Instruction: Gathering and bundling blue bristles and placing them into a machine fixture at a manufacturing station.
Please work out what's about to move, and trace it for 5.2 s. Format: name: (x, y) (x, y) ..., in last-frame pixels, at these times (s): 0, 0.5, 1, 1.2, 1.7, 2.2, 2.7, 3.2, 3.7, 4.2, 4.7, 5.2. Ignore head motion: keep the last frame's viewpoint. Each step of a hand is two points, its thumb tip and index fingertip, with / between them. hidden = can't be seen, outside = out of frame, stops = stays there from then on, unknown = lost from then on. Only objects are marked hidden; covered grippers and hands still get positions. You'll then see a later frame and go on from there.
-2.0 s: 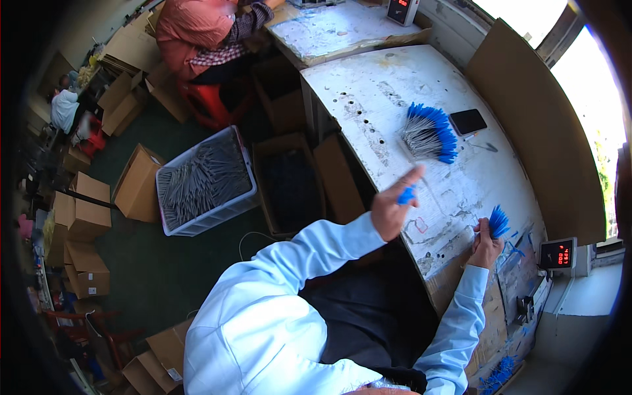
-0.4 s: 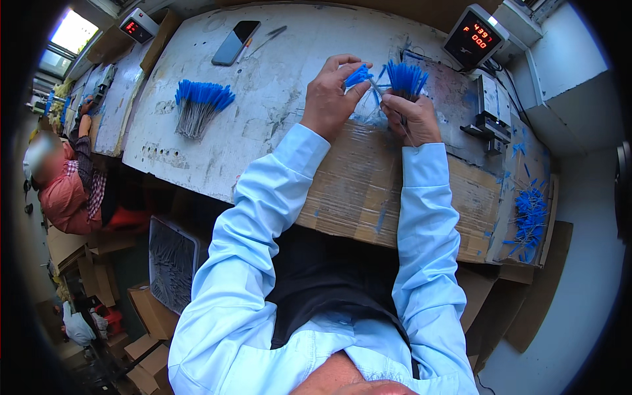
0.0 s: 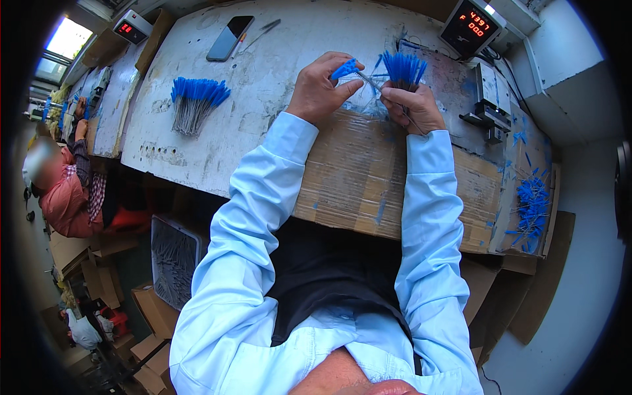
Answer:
small bunch of blue-handled brushes: (343, 70) (341, 71) (343, 73) (342, 71) (339, 66) (336, 63) (337, 64) (337, 64) (334, 63) (332, 66) (324, 63) (302, 52)
large bunch of blue-handled brushes: (404, 75) (404, 74) (405, 73) (409, 73) (432, 75) (432, 73) (432, 73) (430, 73) (428, 72) (424, 72) (407, 76) (396, 85)
single thin wire brush: (376, 87) (375, 88) (376, 90) (382, 89) (376, 76) (370, 72) (371, 73) (370, 73) (368, 71) (362, 67) (355, 65) (348, 66)
left hand: (363, 83)/(360, 67) (357, 80)/(356, 67) (357, 79)/(355, 68) (355, 79)/(353, 68) (352, 74)/(348, 65) (352, 74)/(344, 64) (352, 75)/(341, 65) (352, 75)/(341, 64) (347, 70)/(339, 63) (344, 68)/(330, 65) (333, 62)/(319, 72) (331, 56)/(327, 64)
right hand: (386, 89)/(386, 89) (385, 87)/(386, 90) (387, 87)/(387, 89) (393, 80)/(389, 87) (436, 66)/(414, 76) (413, 73)/(409, 77) (413, 74)/(408, 77) unknown

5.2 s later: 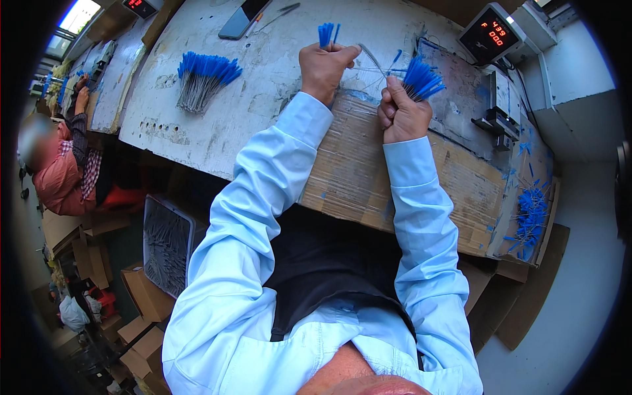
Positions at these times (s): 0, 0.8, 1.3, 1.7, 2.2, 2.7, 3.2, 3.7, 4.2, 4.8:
small bunch of blue-handled brushes: (327, 38) (330, 35) (332, 36) (334, 36) (342, 39) (335, 39) (339, 41) (337, 41) (343, 42) (349, 45)
large bunch of blue-handled brushes: (419, 83) (432, 76) (428, 76) (427, 76) (424, 77) (417, 78) (409, 83) (409, 82) (415, 80) (416, 82)
left hand: (356, 45)/(350, 53) (359, 44)/(373, 45) (360, 47)/(373, 45) (360, 48)/(375, 48) (361, 43)/(386, 48) (363, 46)/(385, 43) (372, 46)/(386, 41) (369, 45)/(383, 41) (370, 47)/(383, 43) (373, 50)/(380, 45)
right hand: (394, 77)/(395, 83) (408, 75)/(406, 72) (404, 78)/(402, 78) (404, 78)/(402, 78) (402, 78)/(397, 78) (392, 79)/(387, 79) (384, 81)/(378, 82) (385, 80)/(379, 80) (391, 79)/(386, 80) (393, 81)/(392, 83)

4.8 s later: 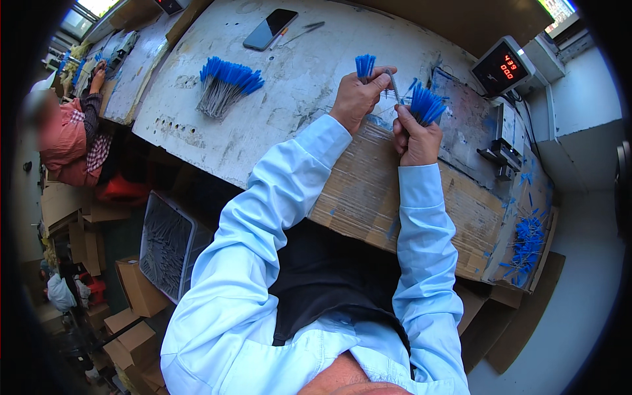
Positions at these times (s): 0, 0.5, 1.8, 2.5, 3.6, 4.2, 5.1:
small bunch of blue-handled brushes: (364, 68) (369, 66) (366, 64) (385, 76) (394, 83) (393, 82) (362, 66)
left hand: (387, 75)/(394, 70) (385, 72)/(391, 69) (382, 69)/(387, 71) (395, 80)/(397, 87) (400, 86)/(395, 95) (400, 85)/(394, 94) (378, 67)/(392, 80)

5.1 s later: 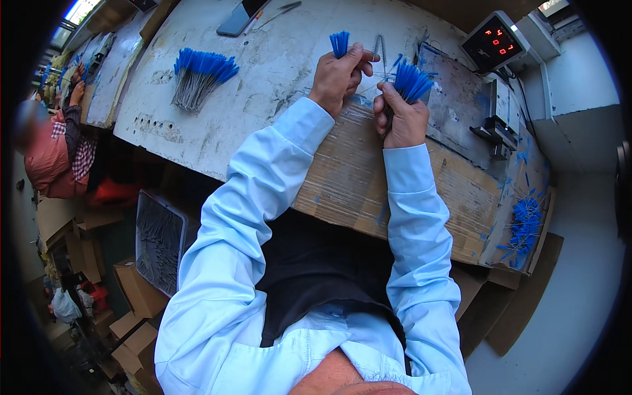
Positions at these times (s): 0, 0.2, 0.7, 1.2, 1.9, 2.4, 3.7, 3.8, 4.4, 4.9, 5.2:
small bunch of blue-handled brushes: (340, 45) (337, 47) (330, 43) (344, 51) (362, 59) (365, 72) (263, 74) (258, 69) (293, 59) (290, 58) (286, 59)
large bunch of blue-handled brushes: (409, 86) (407, 86) (400, 84) (404, 82) (405, 80) (402, 81) (370, 92) (375, 91) (380, 87) (378, 87) (372, 90)
single thin wire brush: (381, 51) (377, 50) (366, 52) (377, 60) (380, 68) hidden (321, 84) (326, 82) (342, 73) (340, 78) (334, 82)
left hand: (358, 45)/(374, 58) (356, 47)/(370, 59) (360, 48)/(364, 45) (375, 60)/(373, 42) (372, 64)/(374, 53) (366, 67)/(367, 57) (290, 84)/(294, 72) (286, 74)/(289, 62) (317, 54)/(334, 56) (311, 52)/(329, 61) (308, 53)/(323, 62)
right hand: (387, 82)/(382, 87) (384, 84)/(381, 89) (377, 86)/(375, 91) (384, 81)/(375, 87) (383, 81)/(380, 85) (379, 84)/(378, 86) (351, 112)/(351, 111) (354, 107)/(354, 107) (361, 94)/(359, 93) (357, 96)/(356, 98) (352, 100)/(350, 100)

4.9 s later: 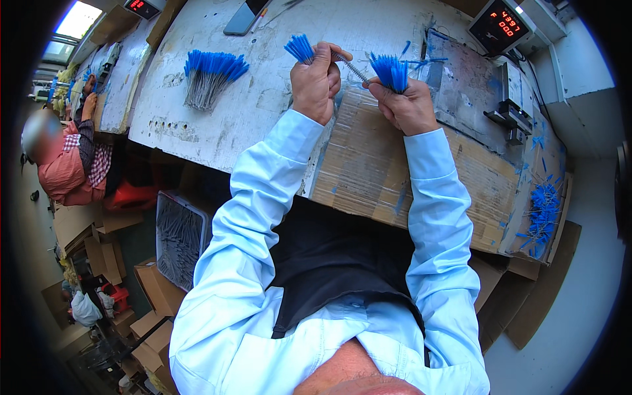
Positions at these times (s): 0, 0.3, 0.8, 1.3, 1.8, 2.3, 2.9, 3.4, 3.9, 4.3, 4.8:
small bunch of blue-handled brushes: (301, 50) (298, 51) (296, 51) (294, 49) (303, 46) (284, 47) (336, 63) (335, 61) (335, 65) (334, 74) (336, 75)
large bunch of blue-handled brushes: (391, 75) (385, 78) (388, 76) (411, 70) (407, 71) (410, 70) (412, 69) (410, 69) (414, 69) (414, 69) (398, 73)
single thin wire brush: (353, 67) (347, 71) (348, 71) (356, 64) (357, 64) (352, 58) (364, 63) (365, 67) (367, 67) (366, 68) (361, 69)
left hand: (321, 44)/(340, 51) (319, 45)/(334, 53) (321, 45)/(333, 52) (321, 44)/(331, 43) (350, 59)/(344, 48) (328, 46)/(322, 37) (349, 62)/(346, 47) (348, 64)/(343, 51) (348, 64)/(340, 56) (348, 67)/(337, 62) (345, 66)/(329, 71)
right hand: (371, 85)/(370, 86) (366, 89)/(365, 89) (368, 89)/(368, 90) (391, 79)/(390, 82) (386, 82)/(387, 87) (387, 79)/(389, 83) (389, 79)/(390, 82) (389, 81)/(389, 85) (392, 79)/(392, 83) (393, 80)/(392, 84) (377, 83)/(378, 88)

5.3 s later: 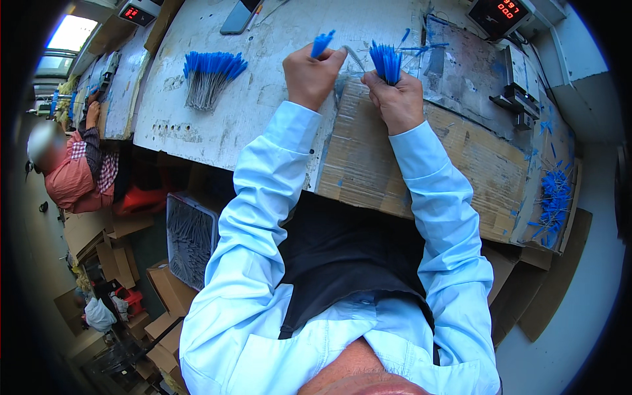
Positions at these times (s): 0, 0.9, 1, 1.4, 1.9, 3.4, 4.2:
small bunch of blue-handled brushes: (321, 45) (290, 44) (284, 47) (272, 54) (274, 47) (331, 39) (354, 45)
large bunch of blue-handled brushes: (387, 65) (372, 74) (367, 76) (356, 82) (360, 79) (394, 63) (394, 64)
single thin wire brush: (354, 56) (332, 73) (333, 79) (326, 84) (329, 78) (360, 49) (367, 56)
left hand: (342, 51)/(332, 58) (301, 29)/(326, 53) (294, 32)/(320, 54) (278, 37)/(307, 54) (276, 32)/(309, 48) (352, 45)/(349, 35) (356, 48)/(355, 45)
right hand: (368, 71)/(367, 77) (350, 90)/(355, 93) (344, 93)/(349, 96) (333, 96)/(338, 103) (336, 92)/(340, 99) (372, 70)/(371, 74) (374, 72)/(374, 71)

